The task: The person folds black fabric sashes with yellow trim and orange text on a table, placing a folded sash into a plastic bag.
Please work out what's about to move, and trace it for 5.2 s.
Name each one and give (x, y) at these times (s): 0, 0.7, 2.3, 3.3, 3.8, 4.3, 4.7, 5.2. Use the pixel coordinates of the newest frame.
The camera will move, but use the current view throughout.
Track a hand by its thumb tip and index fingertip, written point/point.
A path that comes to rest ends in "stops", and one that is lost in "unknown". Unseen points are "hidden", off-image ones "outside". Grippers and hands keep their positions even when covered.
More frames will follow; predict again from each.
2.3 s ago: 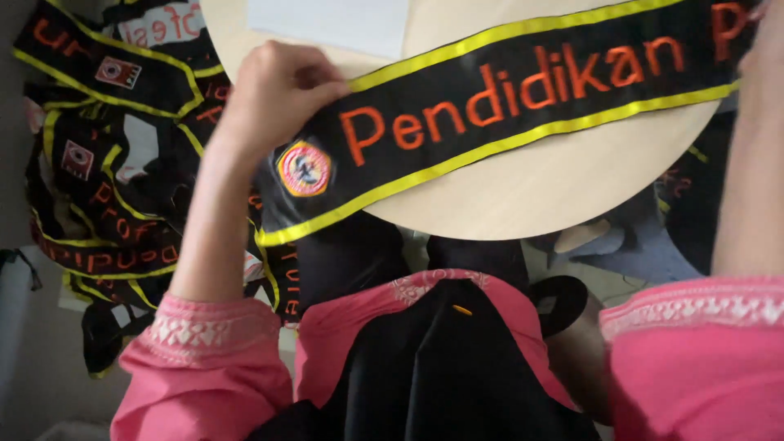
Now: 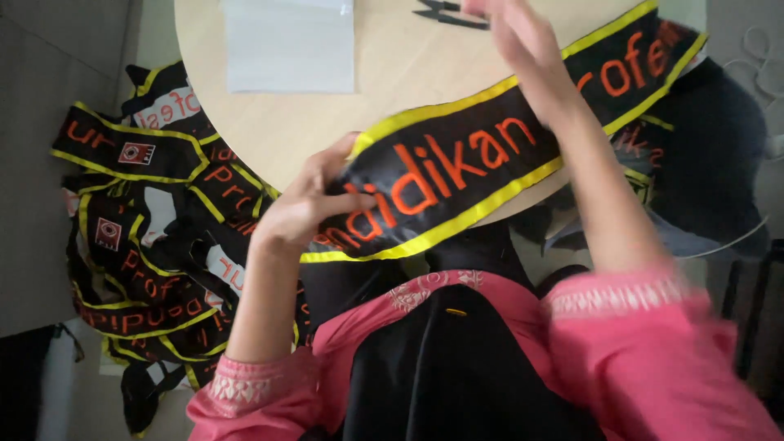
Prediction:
black sash with yellow trim and orange text: (472, 159) (438, 128) (465, 129) (453, 129) (421, 147) (430, 134) (427, 129) (430, 138)
left hand: (377, 203)/(386, 150) (432, 184)/(432, 103) (309, 142)/(276, 108) (305, 127)/(296, 137) (233, 162)/(217, 183) (228, 173)/(216, 169) (203, 160)/(193, 146) (219, 174)/(207, 177)
right hand: (521, 69)/(469, 22) (609, 37)/outside (482, 108)/(484, 68) (603, 32)/(605, 9) (538, 79)/(551, 70) (572, 23)/(586, 20) (500, 90)/(510, 42) (502, 151)/(503, 138)

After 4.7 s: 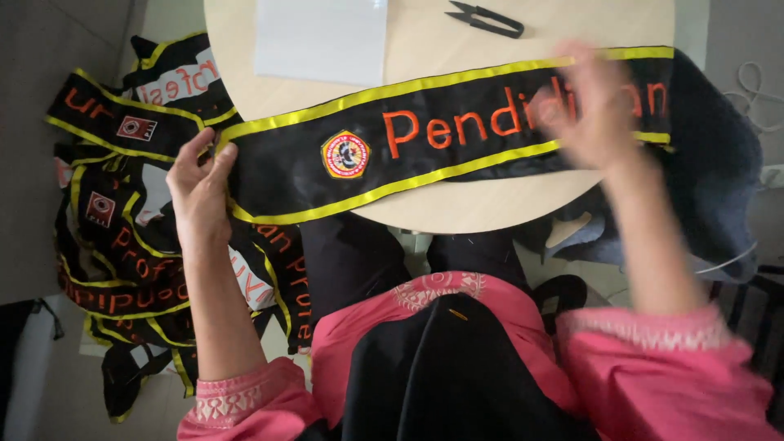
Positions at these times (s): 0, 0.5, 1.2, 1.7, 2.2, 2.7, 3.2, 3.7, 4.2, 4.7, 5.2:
black sash with yellow trim and orange text: (453, 132) (460, 142) (472, 142) (466, 142) (495, 143) (479, 139) (446, 166) (473, 173) (465, 173) (434, 124) (413, 148)
left hand: (229, 144)/(217, 128) (245, 159)/(232, 161) (218, 156)/(225, 157) (217, 157)/(222, 159) (192, 155)/(189, 165) (263, 177)/(254, 163) (240, 182)/(250, 171) (287, 182)/(255, 209) (262, 169)/(237, 143) (134, 164)/(102, 148) (79, 171)/(53, 158)
right hand: (533, 101)/(547, 56) (527, 161)/(530, 149) (684, 155)/(729, 123) (694, 153)/(697, 141) outside (633, 154)/(678, 115) (514, 111)/(519, 110) (590, 103)/(581, 112) (568, 128)/(589, 121) (480, 60)/(497, 31) (555, 101)/(574, 55)

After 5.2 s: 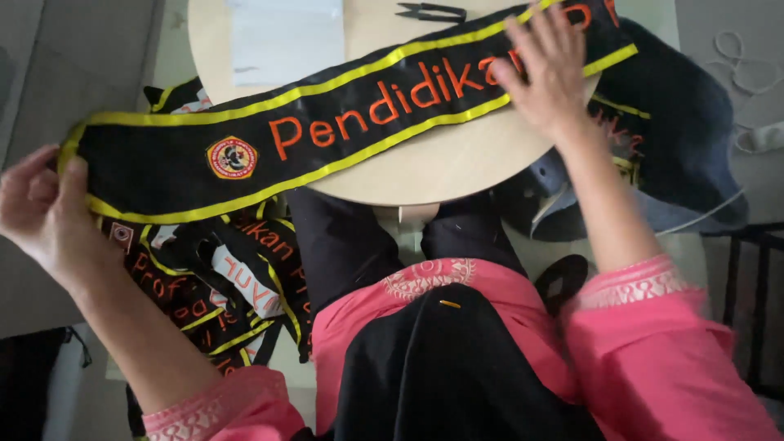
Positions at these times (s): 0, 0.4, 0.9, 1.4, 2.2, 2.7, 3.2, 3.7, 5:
black sash with yellow trim and orange text: (368, 116) (362, 115) (375, 102) (473, 60) (474, 81) (470, 87) (474, 86) (473, 87) (455, 81)
left hand: (78, 163)/(56, 152) (81, 164)/(60, 150) (119, 155)/(99, 142) unknown
right hand: (494, 59)/(507, 18) (432, 62)/(437, 45) (453, 44)/(460, 29) (501, 80)/(499, 44) (533, 60)/(545, 47) (559, 66)/(563, 71) (462, 116)/(503, 57) (420, 156)/(479, 69) (560, 47)/(557, 40)

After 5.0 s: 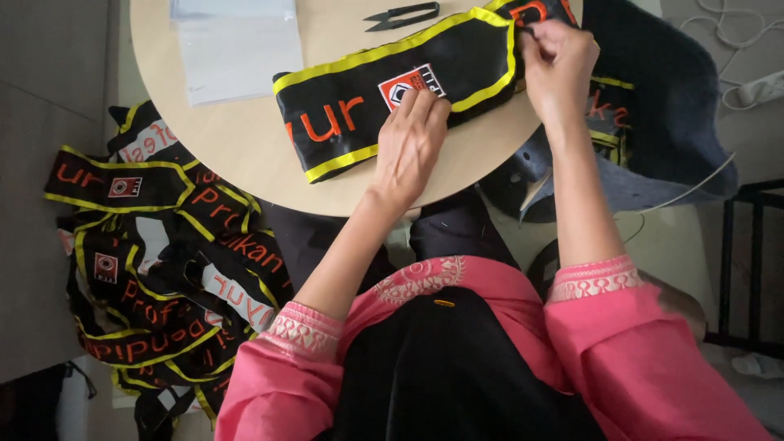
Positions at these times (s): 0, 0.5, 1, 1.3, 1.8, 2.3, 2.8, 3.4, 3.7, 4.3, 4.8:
black sash with yellow trim and orange text: (416, 83) (425, 72) (416, 75) (469, 37) (482, 46) (424, 56) (412, 108) (373, 109) (367, 110) (365, 109) (385, 89)
black thread snips: (404, 17) (404, 17) (404, 17) (400, 10) (394, 1) outside stops
left hand: (438, 114)/(441, 113) (345, 123)/(323, 95) (345, 105)/(272, 66) (407, 65)/(368, 32) (408, 34)/(414, 3) (381, 102)/(340, 100) (385, 142)/(385, 132) (343, 117)/(332, 115) (340, 124)/(328, 123) (347, 114)/(328, 103) (280, 85)/(265, 62)
right hand: (522, 37)/(518, 30) (403, 154)/(425, 78) (383, 153)/(413, 71) (439, 84)/(444, 73) (459, 89)/(470, 90) (407, 93)/(412, 93) (387, 164)/(390, 128) (435, 99)/(415, 86) (420, 80)/(406, 70) (407, 120)/(402, 91) (428, 105)/(421, 80)

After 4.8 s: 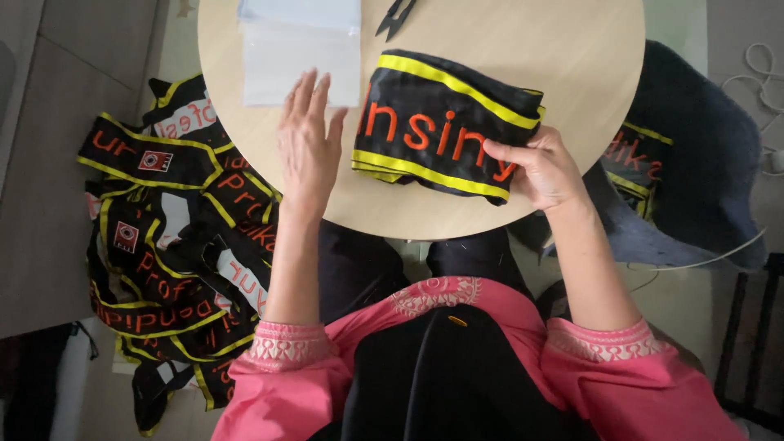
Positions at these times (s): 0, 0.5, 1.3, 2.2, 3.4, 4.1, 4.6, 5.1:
black sash with yellow trim and orange text: (446, 126) (463, 102) (633, 64) (616, 77) (605, 152) (576, 181) (563, 183) (576, 172)
clear plastic bag: (301, 59) (300, 70) (497, 178) (421, 129) (433, 130) (442, 142) (439, 146) (440, 148)
left hand: (343, 105)/(333, 81) (323, 106)/(337, 83) (592, 181)/(605, 168) (466, 143)/(471, 103) (466, 157)/(464, 148) (460, 152)/(462, 145) (461, 152)/(460, 155) (460, 159)/(459, 158)
right hand: (486, 148)/(482, 123) (498, 130)/(502, 110) (607, 115)/(603, 103) (603, 103)/(590, 81) (614, 183)/(633, 179) (597, 222)/(626, 203) (590, 219)/(614, 199) (603, 215)/(634, 195)

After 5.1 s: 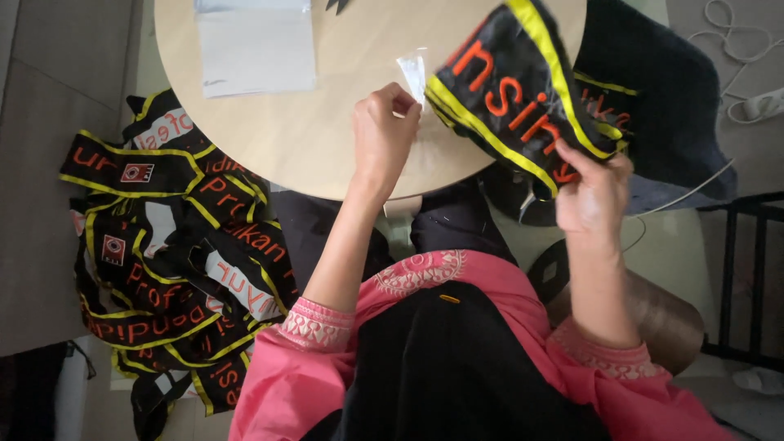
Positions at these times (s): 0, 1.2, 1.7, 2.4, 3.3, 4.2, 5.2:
black sash with yellow trim and orange text: (521, 98) (473, 143) (492, 122) (486, 117) (469, 129) (470, 140) (450, 140)
clear plastic bag: (392, 98) (398, 97) (431, 62) (429, 68) (433, 89) (440, 113) (426, 116)
left hand: (415, 111)/(414, 110) (415, 78)/(422, 91) (461, 131)/(459, 124) (467, 99)/(448, 94) (470, 121)/(446, 106) (446, 121)/(431, 106) (474, 118)/(466, 90)
right hand: (552, 135)/(578, 111) (553, 198)/(500, 168) (531, 160)/(516, 135) (506, 170)/(522, 146) (488, 175)/(506, 157) (512, 138)/(550, 153) (506, 155)/(499, 155)

